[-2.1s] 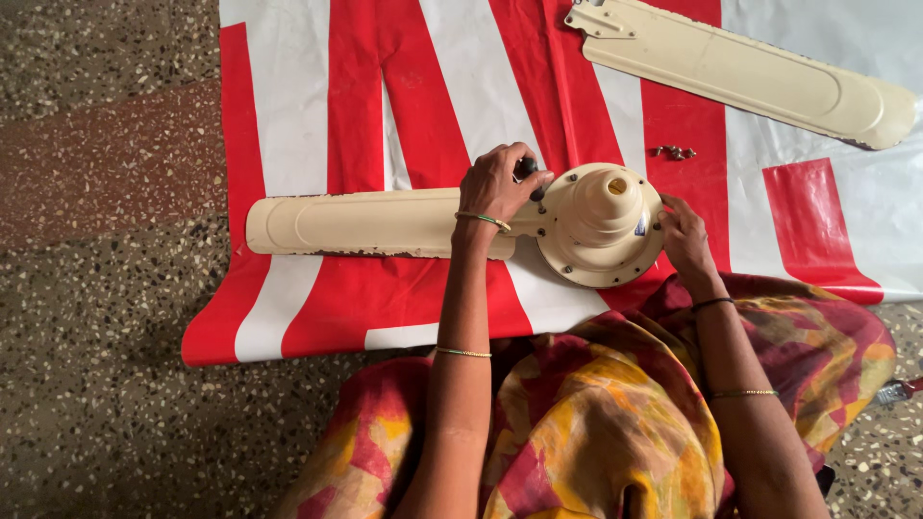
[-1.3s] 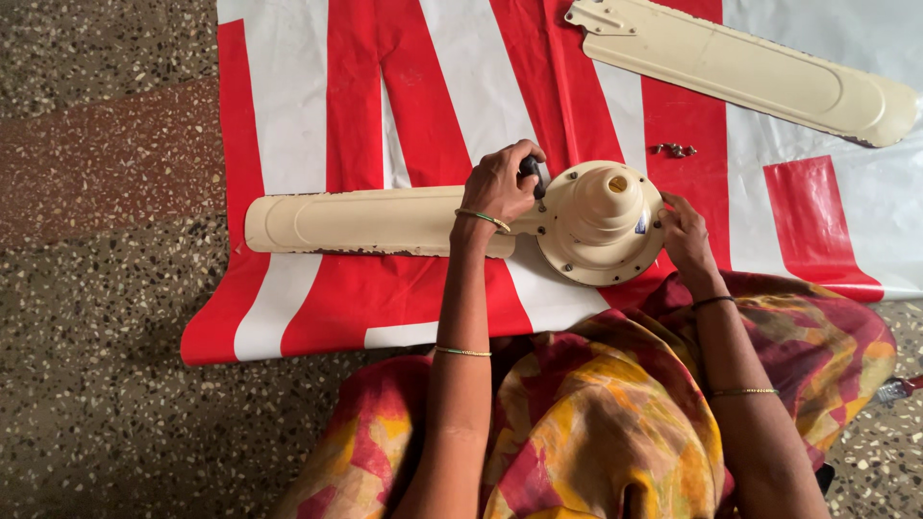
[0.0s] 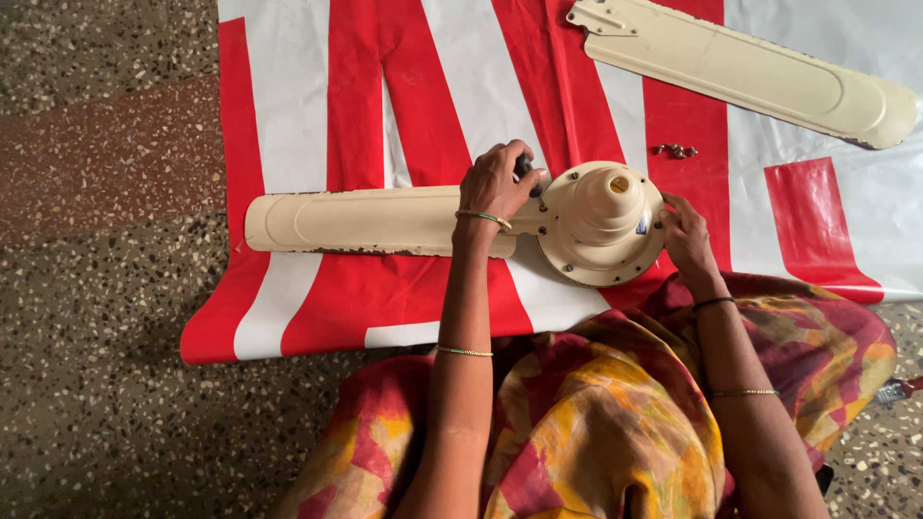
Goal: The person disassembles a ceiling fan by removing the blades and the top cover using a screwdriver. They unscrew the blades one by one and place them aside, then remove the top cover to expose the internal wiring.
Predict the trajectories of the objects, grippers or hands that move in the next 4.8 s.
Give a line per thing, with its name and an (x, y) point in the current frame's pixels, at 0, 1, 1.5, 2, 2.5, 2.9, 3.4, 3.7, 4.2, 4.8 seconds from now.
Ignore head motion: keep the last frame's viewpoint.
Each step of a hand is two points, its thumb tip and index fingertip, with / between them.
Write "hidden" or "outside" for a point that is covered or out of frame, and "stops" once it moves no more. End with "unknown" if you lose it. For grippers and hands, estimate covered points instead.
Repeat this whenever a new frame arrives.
black-handled screwdriver: (528, 172) (527, 171) (529, 171) (533, 170) (536, 173) (539, 172) (537, 174) (539, 180) (541, 190) (535, 193)
left hand: (542, 173)/(526, 159) (535, 175)/(525, 155) (532, 172)/(528, 153) (539, 173)/(530, 154) (539, 174)/(536, 154) (552, 178)/(539, 160) (556, 176)/(537, 162) (554, 185)/(543, 167) (542, 199)/(537, 183) (544, 199)/(542, 192)
right hand: (665, 213)/(659, 197) (666, 213)/(661, 198) (667, 213)/(661, 199) (672, 197)/(677, 183) (607, 223)/(615, 178) (609, 222)/(619, 182) (592, 217)/(609, 170) (548, 196)/(546, 169) (554, 192)/(540, 163) (547, 195)/(535, 167)

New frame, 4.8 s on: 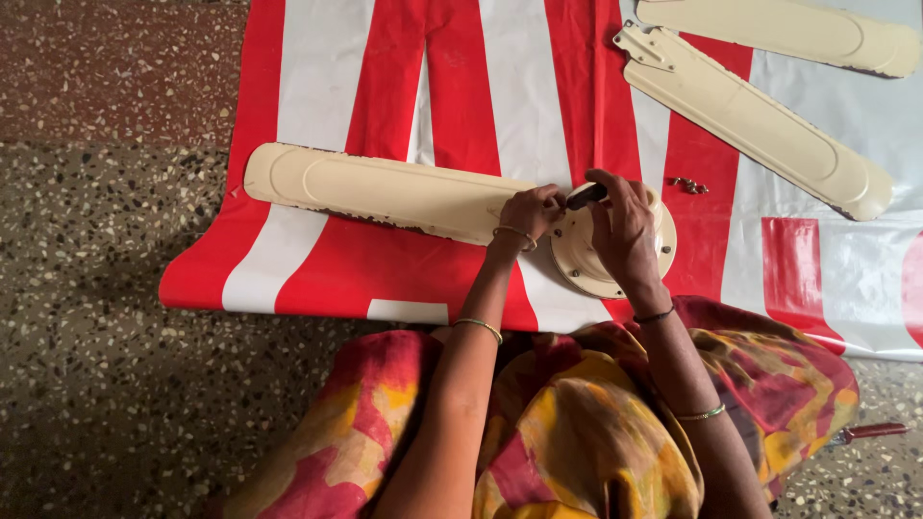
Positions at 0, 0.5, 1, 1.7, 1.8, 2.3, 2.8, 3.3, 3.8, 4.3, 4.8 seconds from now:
black-handled screwdriver: (584, 198) (586, 201) (587, 202) (627, 206) (648, 222) (652, 280) (712, 238) (709, 250) (737, 255) (754, 261) (779, 223)
cream fan blade: (395, 193) (395, 193) (395, 193) (395, 193) (395, 193) (395, 193) (395, 193) (396, 198) (398, 185) (381, 137) outside
small metal screw: (560, 211) (563, 207) (561, 208) (560, 198) (561, 191) (647, 202) (668, 210) (688, 218) (709, 226) stops
left hand: (561, 209)/(560, 202) (565, 208)/(562, 201) (566, 210)/(562, 203) (566, 196)/(560, 191) (565, 187)/(561, 183) (645, 210)/(658, 196) (505, 148)/(499, 143) (383, 207)/(356, 222) (377, 183)/(383, 182) (379, 137)/(366, 141) (761, 53)/(726, 46)
right hand: (595, 203)/(592, 172) (598, 205)/(595, 178) (595, 205)/(602, 182) (655, 203)/(661, 183) (686, 201)/(680, 187) (677, 207)/(652, 209) (703, 231)/(704, 234) (701, 231)/(715, 221) (725, 238)/(727, 233) (750, 237)/(743, 234) (747, 207)/(768, 158)

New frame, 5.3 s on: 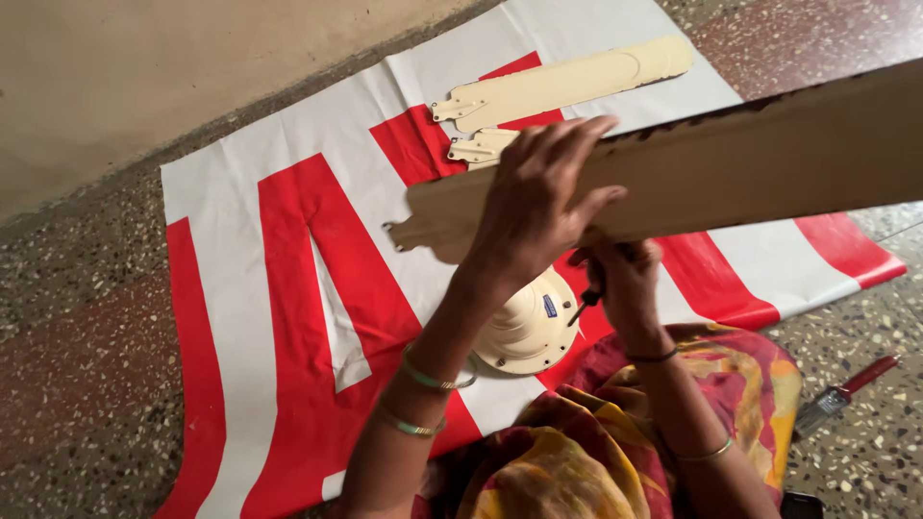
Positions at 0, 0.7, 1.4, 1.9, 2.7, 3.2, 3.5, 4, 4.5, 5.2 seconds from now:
black-handled screwdriver: (590, 296) (601, 280) (584, 248) (595, 221) (598, 243) (578, 322) (566, 314) (579, 306) (655, 301) (668, 297)
cream fan blade: (678, 173) (635, 225) (616, 201) (615, 173) (593, 175) stops
cream conical fan cover: (511, 317) (511, 317) (511, 317) (511, 317) (511, 317) (511, 317) (511, 317) (511, 317) (479, 285) (355, 330)
round cream fan motor housing: (522, 320) (522, 320) (522, 320) (522, 320) (522, 320) (520, 312) (509, 309) (500, 300) (503, 309) (503, 309)
left hand: (618, 190)/(607, 121) (472, 279)/(476, 268) (473, 278)/(477, 269) (472, 282)/(474, 274) (474, 306)/(470, 294) (475, 307)/(478, 312) (464, 305)/(471, 299) (448, 287)/(448, 281) (491, 287)/(458, 266) (369, 323)/(322, 321)
right hand: (596, 234)/(588, 237) (611, 243)/(613, 254) (596, 220)/(595, 224) (601, 197)/(598, 202) (587, 208)/(596, 227) (572, 308)/(577, 319) (557, 310)/(559, 309) (558, 302)/(563, 289) (629, 289)/(649, 266) (660, 297)/(675, 268)

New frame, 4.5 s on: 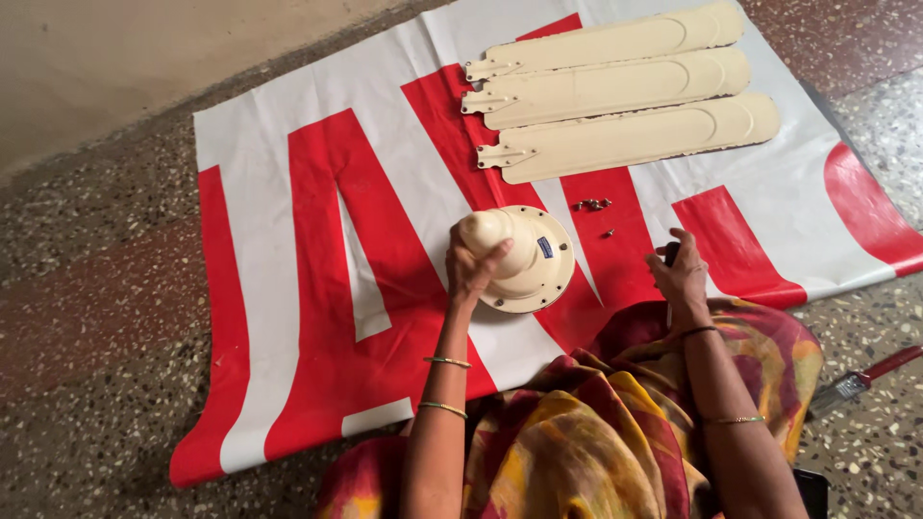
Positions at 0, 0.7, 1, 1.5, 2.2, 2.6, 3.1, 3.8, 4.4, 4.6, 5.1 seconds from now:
black-handled screwdriver: (671, 262) (685, 262) (683, 268) (673, 291) stops
cream conical fan cover: (495, 239) (372, 277) (365, 275) (357, 288) (357, 288) (357, 288) (354, 307) (427, 312) (448, 313) (436, 326) (408, 326)
red-handled paintbrush: (861, 381) (861, 381) (861, 381) (861, 381) (833, 343) (820, 280) (600, 276) (467, 325) (459, 331) (451, 341) (489, 300)
left hand: (507, 242)/(476, 221) (386, 272)/(342, 267) (367, 271)/(319, 262) (332, 250)/(297, 242) (441, 378)/(447, 317) (427, 489)/(420, 471) (366, 305)/(305, 269) (370, 316)/(394, 303) (392, 333)/(414, 324) (409, 338)/(411, 331) (394, 345)/(378, 321)
right hand: (648, 257)/(672, 234) (680, 268)/(699, 239) (679, 269)/(689, 241) (790, 309)/(816, 299) (842, 342)/(865, 350) (753, 241)/(755, 240) (618, 266)/(620, 262) (464, 335)/(450, 324) (462, 360)/(448, 343) (461, 371)/(448, 355) (504, 335)/(489, 321)

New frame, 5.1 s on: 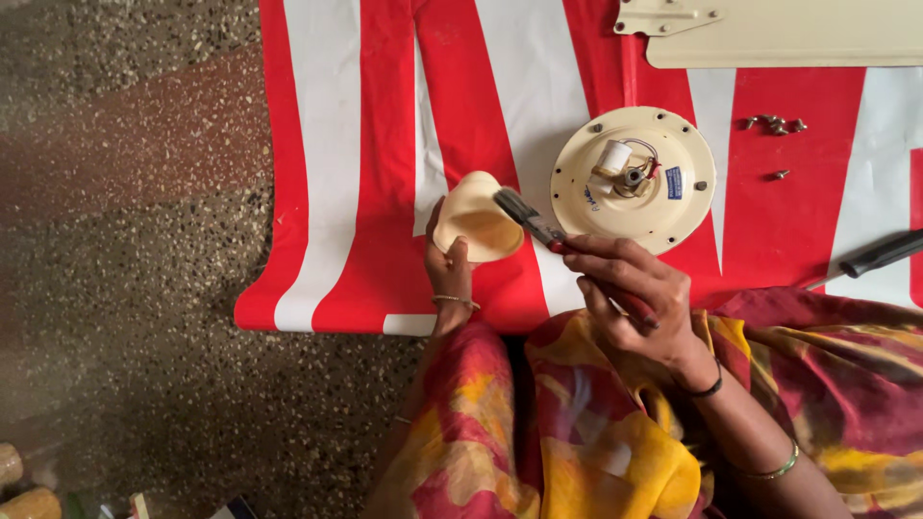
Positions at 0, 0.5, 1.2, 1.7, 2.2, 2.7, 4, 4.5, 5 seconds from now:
cream conical fan cover: (479, 219) (489, 228) (488, 239) (478, 238) (454, 223) (479, 224) (456, 234) (430, 204) (425, 116)
red-handled paintbrush: (570, 252) (580, 267) (600, 256) (618, 241) (592, 242) (617, 274) (517, 253) (560, 251) (911, 167)
left hand: (461, 237)/(447, 206) (464, 233)/(457, 206) (460, 242)/(456, 212) (465, 244)/(458, 221) (482, 250)/(482, 229) (479, 248)/(490, 228) (436, 258)/(414, 211) (406, 226)/(390, 193) (396, 130)/(392, 84)
right hand: (586, 279)/(570, 260) (605, 293)/(585, 276) (620, 273)/(605, 264) (625, 263)/(601, 249) (624, 268)/(602, 259) (660, 295)/(642, 277) (530, 265)/(521, 250) (596, 252)/(581, 247) outside

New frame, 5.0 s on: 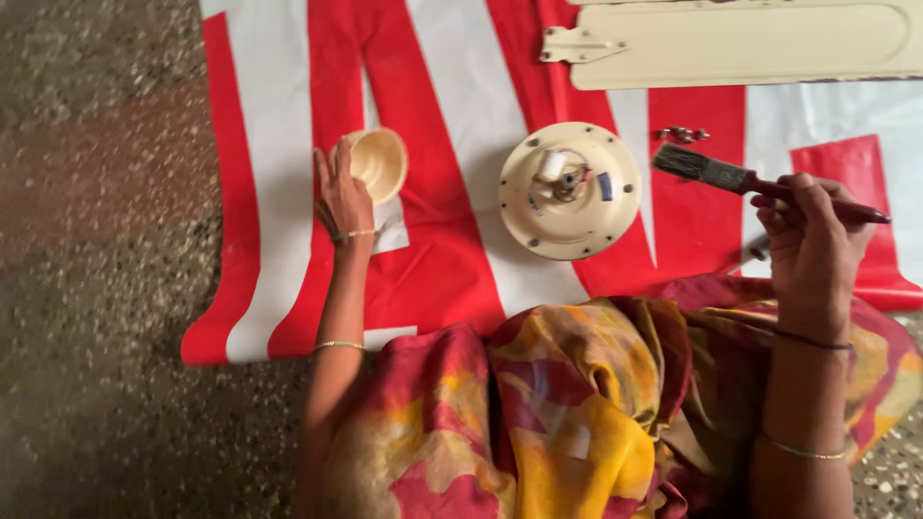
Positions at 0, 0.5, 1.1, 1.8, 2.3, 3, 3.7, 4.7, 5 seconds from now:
cream conical fan cover: (372, 166) (405, 161) (390, 171) stops
red-handled paintbrush: (761, 186) (795, 199) (758, 203) (761, 171) (693, 130) (869, 164) (844, 233) (874, 233) (816, 225)
left hand: (346, 180)/(340, 139) (427, 182)/(402, 129) (560, 261)/(582, 179) (508, 246)/(497, 193) (530, 249)/(524, 207) (525, 294)/(524, 257) (537, 324)/(534, 302) (456, 259)/(432, 232) (505, 259)/(481, 223)
right hand: (799, 182)/(791, 186) (854, 173)/(822, 184) (749, 189)/(750, 195) (720, 178)/(715, 206) (683, 154)/(701, 142) (887, 130)/(816, 147) (825, 217)/(822, 218) (859, 219)/(859, 213) (810, 199)/(796, 198)

